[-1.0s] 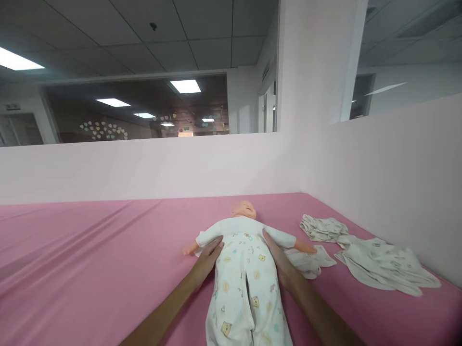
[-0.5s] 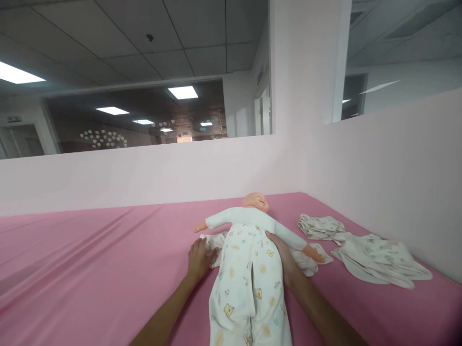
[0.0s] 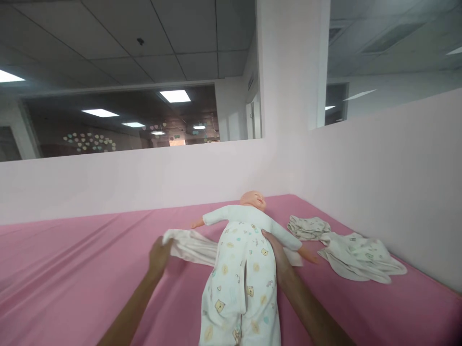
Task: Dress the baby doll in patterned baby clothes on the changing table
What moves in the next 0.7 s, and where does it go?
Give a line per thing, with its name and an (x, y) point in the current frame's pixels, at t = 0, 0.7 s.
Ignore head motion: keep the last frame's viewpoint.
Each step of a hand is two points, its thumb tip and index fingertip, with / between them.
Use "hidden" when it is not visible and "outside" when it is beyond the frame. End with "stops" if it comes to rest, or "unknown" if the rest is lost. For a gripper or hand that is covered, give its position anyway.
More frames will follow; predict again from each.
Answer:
baby shirt with colorful print: (193, 248) (173, 262)
left hand: (170, 238)/(169, 240) (199, 269)/(204, 258)

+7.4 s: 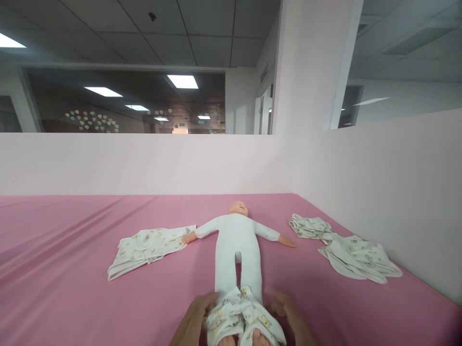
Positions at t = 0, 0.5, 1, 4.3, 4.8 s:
patterned baby pants: hidden hidden (241, 325) hidden (101, 267)

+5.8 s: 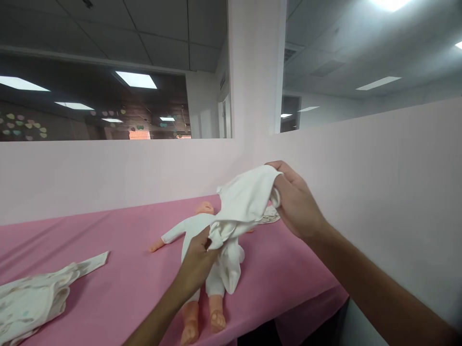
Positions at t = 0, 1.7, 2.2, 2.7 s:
white baby shirt with faint print: (240, 211) (170, 331) (144, 300) (131, 284)
right hand: (268, 175)/(263, 174) (244, 279)/(255, 278) unknown

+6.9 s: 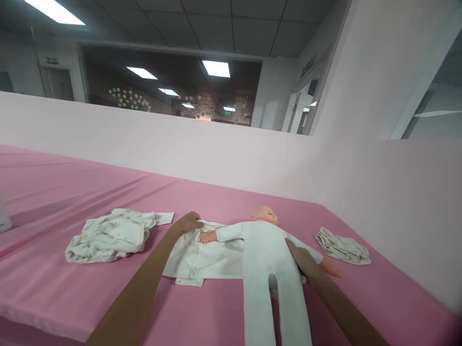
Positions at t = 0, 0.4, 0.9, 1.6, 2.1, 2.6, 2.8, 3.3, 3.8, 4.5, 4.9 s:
baby doll with white body: (267, 250) (267, 256) (263, 255) (264, 251) (264, 254) (266, 257) (267, 253) (267, 258) (258, 253) (241, 252) (243, 254)
white baby shirt with faint print: (211, 256) (212, 253) (217, 252) (220, 246) (227, 248) (227, 250) (222, 249) (241, 245) (292, 269) (282, 269) (282, 270)
left hand: (202, 224)/(200, 224) (216, 212)/(216, 206) (243, 236)/(246, 222) (241, 253)/(243, 249) unknown
right hand: (287, 240)/(287, 253) (243, 230)/(240, 222) (235, 225)/(234, 221) (244, 212)/(240, 216) (255, 213)/(250, 215) (258, 220)/(254, 221) (278, 230)/(273, 233) (312, 286)/(307, 269) (295, 300)/(291, 298) (354, 270)/(343, 267) (319, 258)/(312, 251)

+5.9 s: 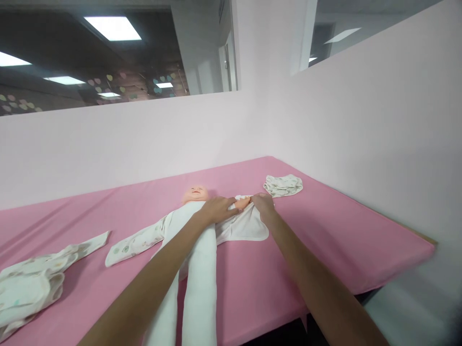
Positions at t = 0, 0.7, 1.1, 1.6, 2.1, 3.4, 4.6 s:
white baby shirt with faint print: (240, 226) (236, 225) (225, 226) (219, 233) (221, 229) (192, 236) (189, 242)
left hand: (240, 210)/(236, 206) (228, 213)/(224, 212) (173, 219)/(171, 222) (166, 224)/(163, 220) (154, 221)/(157, 217) (184, 207)/(184, 209) (185, 205)/(190, 206)
right hand: (252, 200)/(251, 200) (234, 211)/(231, 200) (219, 225)/(219, 228) (198, 213)/(208, 210) (210, 203)/(215, 206) (197, 193)/(196, 197) (197, 200)/(195, 198)

